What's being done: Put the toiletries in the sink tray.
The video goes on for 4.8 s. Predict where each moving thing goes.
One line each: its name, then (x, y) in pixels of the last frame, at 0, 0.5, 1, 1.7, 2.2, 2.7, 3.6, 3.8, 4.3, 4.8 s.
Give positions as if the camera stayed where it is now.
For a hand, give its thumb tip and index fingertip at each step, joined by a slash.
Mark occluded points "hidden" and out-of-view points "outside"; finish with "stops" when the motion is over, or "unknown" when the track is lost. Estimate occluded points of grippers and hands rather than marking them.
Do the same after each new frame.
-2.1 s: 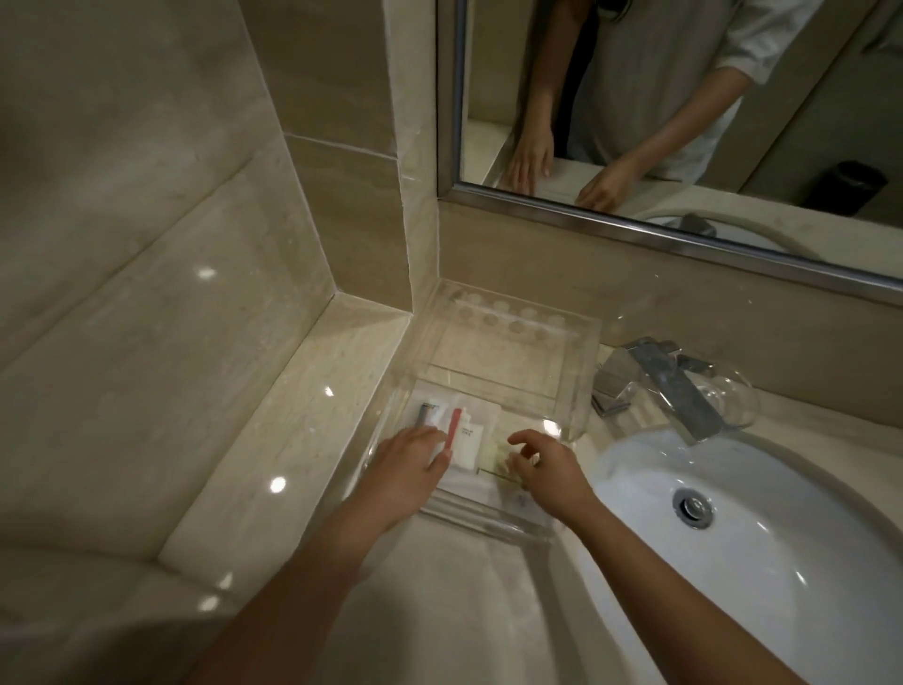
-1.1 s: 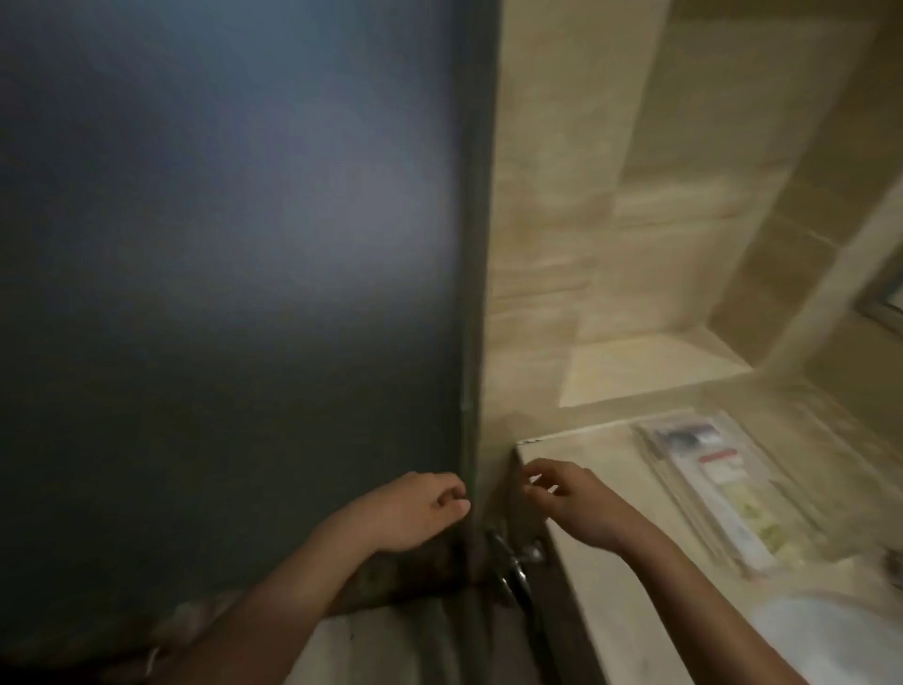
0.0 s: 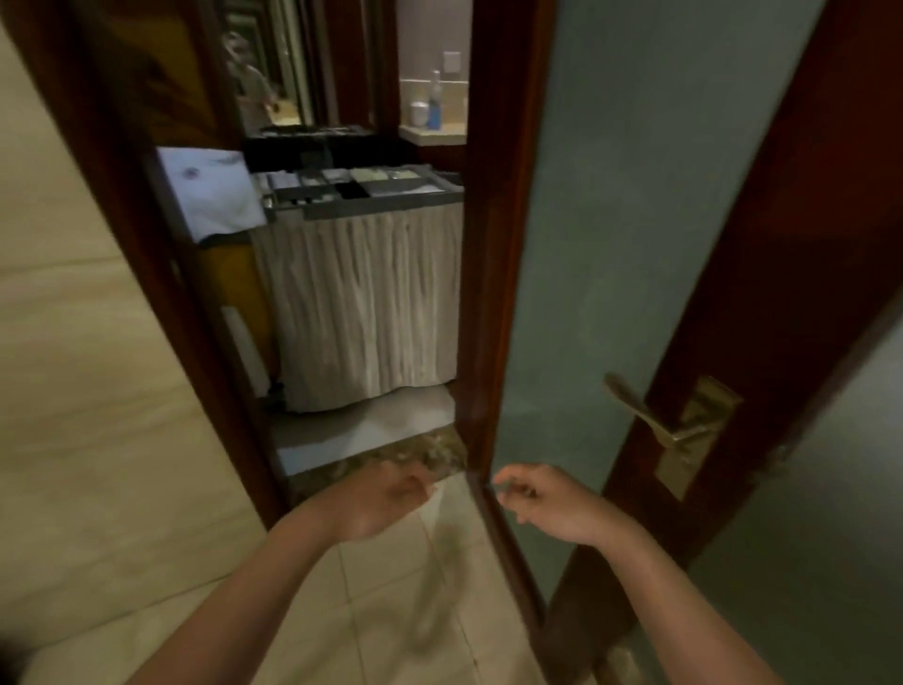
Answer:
pale yellow sachet: hidden hidden hidden hidden hidden (378, 166) (368, 158) (362, 162) (347, 168) (347, 168)
left hand: (437, 479)/(442, 478) (374, 306)/(373, 321) (355, 246)/(360, 254) (353, 182)/(356, 188) (360, 160)/(364, 163) (355, 160)/(358, 168) (357, 167)/(359, 168) (358, 170)/(359, 168) (348, 173)/(350, 169) (348, 172)/(349, 169)
right hand: (496, 493)/(487, 487) (412, 307)/(404, 308) (397, 244)/(391, 247) (383, 190)/(379, 193) (386, 170)/(384, 171) (382, 170)/(381, 166) (364, 156)/(365, 155) (356, 153)/(358, 154) (374, 176)/(373, 170) (375, 174)/(372, 161)

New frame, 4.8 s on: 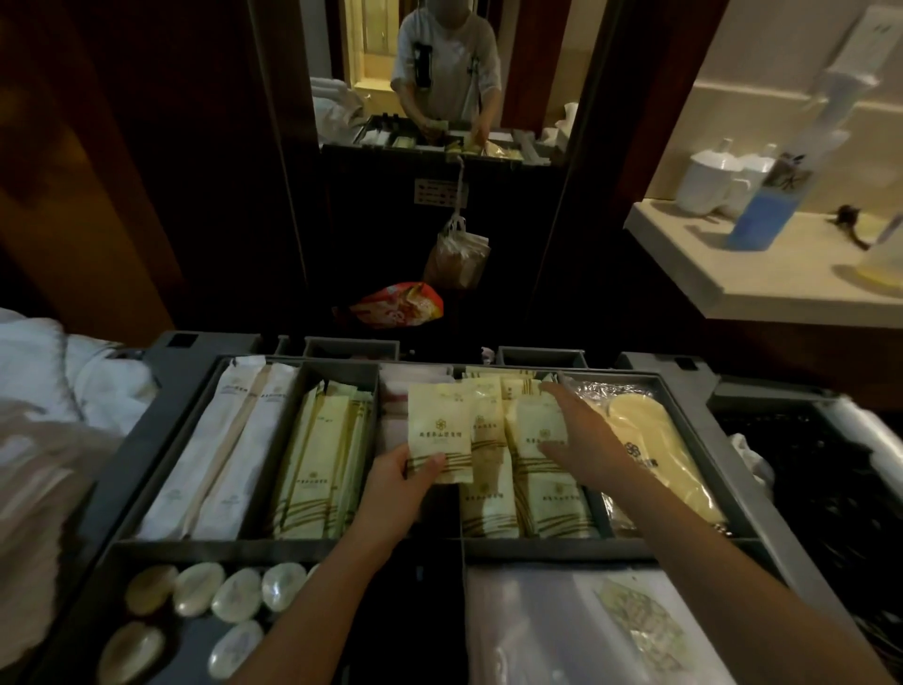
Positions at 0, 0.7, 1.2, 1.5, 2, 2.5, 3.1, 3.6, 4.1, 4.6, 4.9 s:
pale yellow sachet: (440, 432) (329, 433) outside hidden hidden hidden hidden hidden hidden hidden hidden
pale yellow sachet: (538, 431) (431, 422) outside hidden hidden hidden hidden hidden hidden hidden hidden
left hand: (438, 450)/(446, 444) (333, 457)/(326, 433) outside unknown
right hand: (535, 444)/(540, 383) (425, 403)/(439, 334) outside unknown

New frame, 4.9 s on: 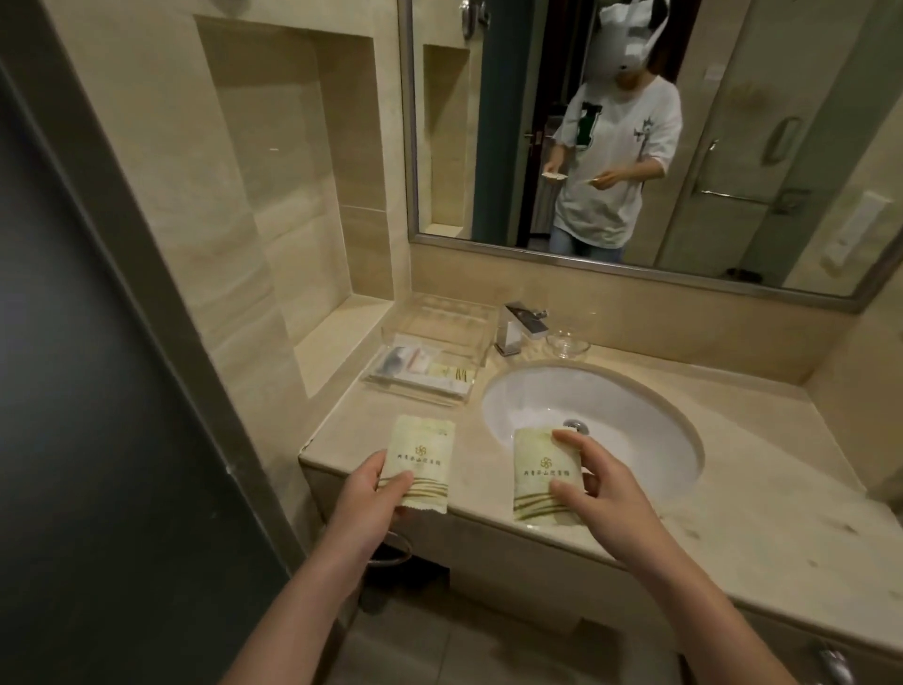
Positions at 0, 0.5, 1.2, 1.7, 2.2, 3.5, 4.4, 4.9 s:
pale yellow sachet: (420, 462) (411, 304) (428, 294) (427, 292) (425, 292) (417, 271) stops
pale yellow sachet: (547, 476) (459, 303) (445, 281) (435, 274) (433, 288) (429, 272) stops
clear acrylic drawer tray: (425, 371) (425, 371) (425, 371) (425, 371) (425, 371) (420, 355) (427, 338) (436, 322)
left hand: (408, 470)/(416, 457) (415, 374)/(408, 357) (435, 368)/(438, 356) (437, 374)/(445, 358) (441, 374)/(446, 358) (413, 374)/(416, 364) (413, 372)/(413, 362) (422, 360)/(425, 327)
right hand: (550, 481)/(550, 433) (494, 383)/(494, 355) (478, 371)/(481, 355) (464, 364)/(471, 347) (462, 372)/(468, 358) (438, 395)/(443, 386) (447, 369)/(451, 368) (452, 369)/(462, 343)

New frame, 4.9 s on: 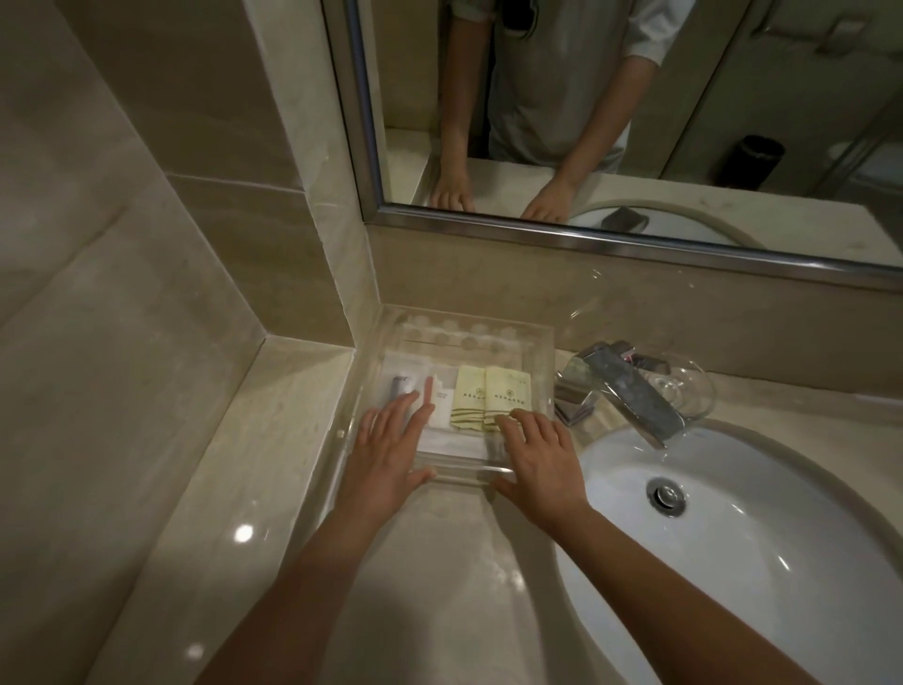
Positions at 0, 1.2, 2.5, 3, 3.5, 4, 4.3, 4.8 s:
clear acrylic drawer tray: (454, 412) (477, 411) hidden hidden hidden hidden hidden hidden
left hand: (433, 478)/(428, 408) (496, 512)/(487, 488) unknown
right hand: (497, 497)/(505, 432) (542, 502)/(528, 464) unknown

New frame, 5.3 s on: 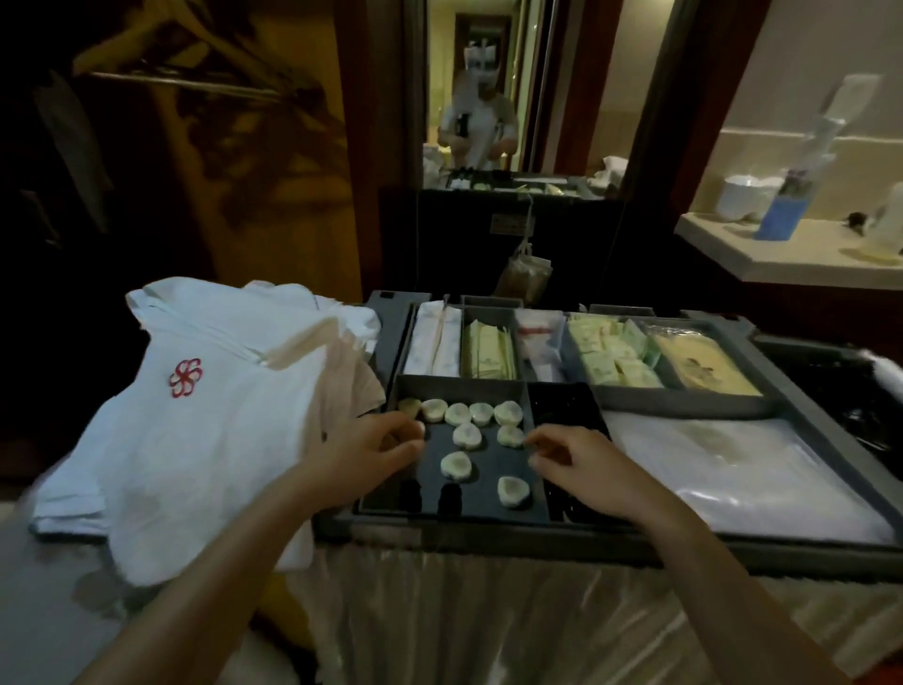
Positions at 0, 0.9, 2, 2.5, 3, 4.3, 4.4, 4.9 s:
small round wrapped soap: (467, 436) (468, 432) (387, 372) (245, 383) outside hidden hidden hidden
small round wrapped soap: (508, 412) (507, 408) (445, 362) (299, 348) (119, 586) hidden hidden hidden
left hand: (423, 441)/(430, 437) (473, 428)/(470, 416) (405, 382)/(399, 352) (277, 395)/(258, 355) outside/(12, 679) unknown
right hand: (526, 457)/(516, 440) (499, 411)/(496, 393) (432, 372)/(427, 319) (287, 368)/(257, 306) (122, 628)/(6, 594) unknown

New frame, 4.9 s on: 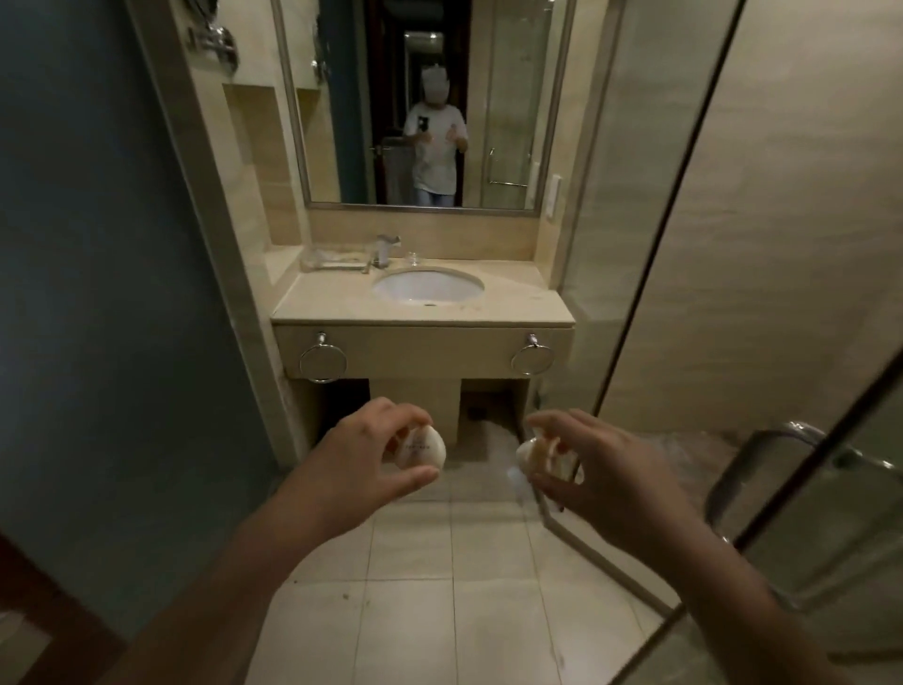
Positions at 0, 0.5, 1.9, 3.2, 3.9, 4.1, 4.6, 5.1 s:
small round wrapped soap: (419, 449) (410, 304) (416, 217) (417, 256) stops
small round wrapped soap: (536, 456) (465, 305) (451, 216) (429, 251) (424, 253) stops
left hand: (440, 471)/(436, 422) (422, 313)/(421, 291) (422, 220)/(421, 212) (418, 257)/(416, 252) stops
right hand: (527, 481)/(517, 421) (457, 317)/(456, 287) (448, 219)/(446, 210) (428, 252)/(426, 247) (423, 254)/(421, 248) stops

